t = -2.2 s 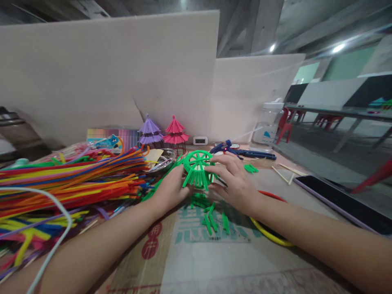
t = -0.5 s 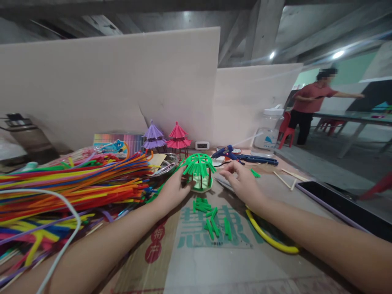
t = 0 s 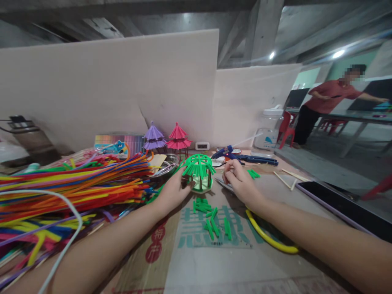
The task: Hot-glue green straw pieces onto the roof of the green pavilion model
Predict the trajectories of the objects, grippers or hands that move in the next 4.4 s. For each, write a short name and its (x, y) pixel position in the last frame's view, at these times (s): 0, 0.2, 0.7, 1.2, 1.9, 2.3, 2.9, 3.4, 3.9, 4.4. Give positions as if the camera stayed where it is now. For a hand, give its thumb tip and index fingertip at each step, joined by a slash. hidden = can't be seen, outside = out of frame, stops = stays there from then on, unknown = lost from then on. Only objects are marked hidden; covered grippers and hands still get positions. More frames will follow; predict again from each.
blue hot glue gun: (225, 153) (225, 153) (225, 153) (225, 153) (227, 149) (240, 148) (234, 178) stops
left hand: (195, 182)/(195, 169) (195, 182)/(195, 168) (195, 183)/(195, 170) (195, 183)/(194, 169) (194, 182)/(193, 168) (190, 178)/(188, 163) (193, 179)/(189, 164) stops
right hand: (226, 172)/(226, 172) (225, 171)/(224, 171) (222, 169)/(221, 177) (237, 162)/(235, 153) (224, 155)/(226, 153) (230, 159)/(227, 163) (230, 182)/(236, 181) (229, 183)/(230, 177) stops

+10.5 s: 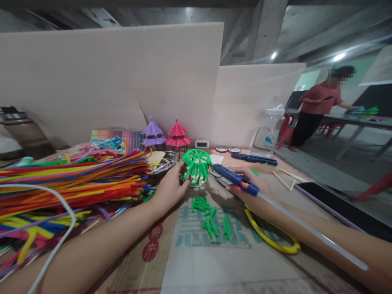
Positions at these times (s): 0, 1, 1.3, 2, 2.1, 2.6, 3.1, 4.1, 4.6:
blue hot glue gun: (235, 179) (231, 181) (248, 163) (222, 151) stops
purple pavilion model: (153, 136) (153, 136) (153, 136) (153, 136) (153, 136) (153, 136) (151, 140) (298, 69) (296, 149)
right hand: (228, 185)/(229, 175) (225, 187)/(227, 181) (238, 169)/(237, 171) (220, 158)/(223, 158) (223, 160)/(226, 158) (201, 133)/(207, 138) (144, 124)/(147, 120) outside (296, 123)/(299, 119)

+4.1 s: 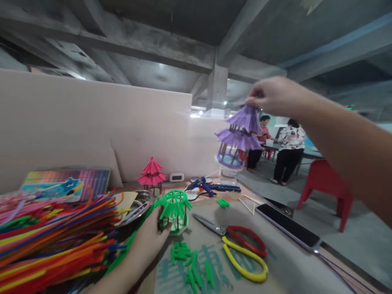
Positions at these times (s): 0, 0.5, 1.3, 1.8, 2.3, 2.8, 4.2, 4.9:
purple pavilion model: (240, 136) (253, 180) (259, 179) (259, 179) (257, 181) (256, 181) (275, 150) (255, 144)
right hand: (243, 104)/(247, 105) (248, 160)/(250, 157) (222, 186)/(225, 192) (213, 202)/(218, 206) (255, 162)/(257, 159) (257, 159)/(258, 161) (290, 136)/(296, 132) (199, 265)/(195, 265)

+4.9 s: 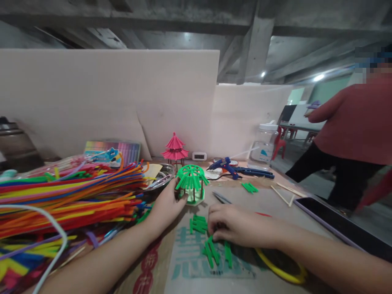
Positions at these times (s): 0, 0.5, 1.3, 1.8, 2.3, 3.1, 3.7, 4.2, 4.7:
green pavilion model: (192, 183) (193, 184) (196, 184) (197, 184) stops
short green straw piece: hidden (210, 208) (210, 182) (210, 183) hidden hidden hidden hidden hidden
left hand: (187, 194)/(187, 179) (188, 195)/(187, 179) (191, 196)/(188, 181) (193, 197)/(189, 182) (191, 198)/(192, 179) (193, 200)/(194, 180) (193, 199)/(195, 180) (192, 201)/(193, 178) (192, 201)/(191, 182)
right hand: (215, 238)/(211, 238) (219, 206)/(208, 204) (213, 189)/(217, 196) (212, 190)/(215, 196) (212, 201)/(213, 185) (211, 199)/(208, 197) (212, 213)/(213, 197) (216, 198)/(216, 189) (215, 195)/(219, 194)

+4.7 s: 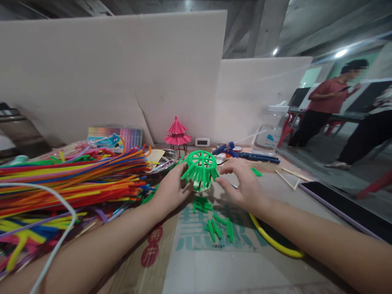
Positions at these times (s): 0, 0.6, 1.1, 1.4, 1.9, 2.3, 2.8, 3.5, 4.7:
right hand: (217, 178)/(221, 176) (224, 168)/(227, 173) (225, 174)/(224, 154) (215, 186)/(212, 168) (216, 182)/(212, 170) (215, 185)/(216, 165) (218, 180)/(219, 175) (219, 180)/(218, 177) (220, 176)/(218, 164)

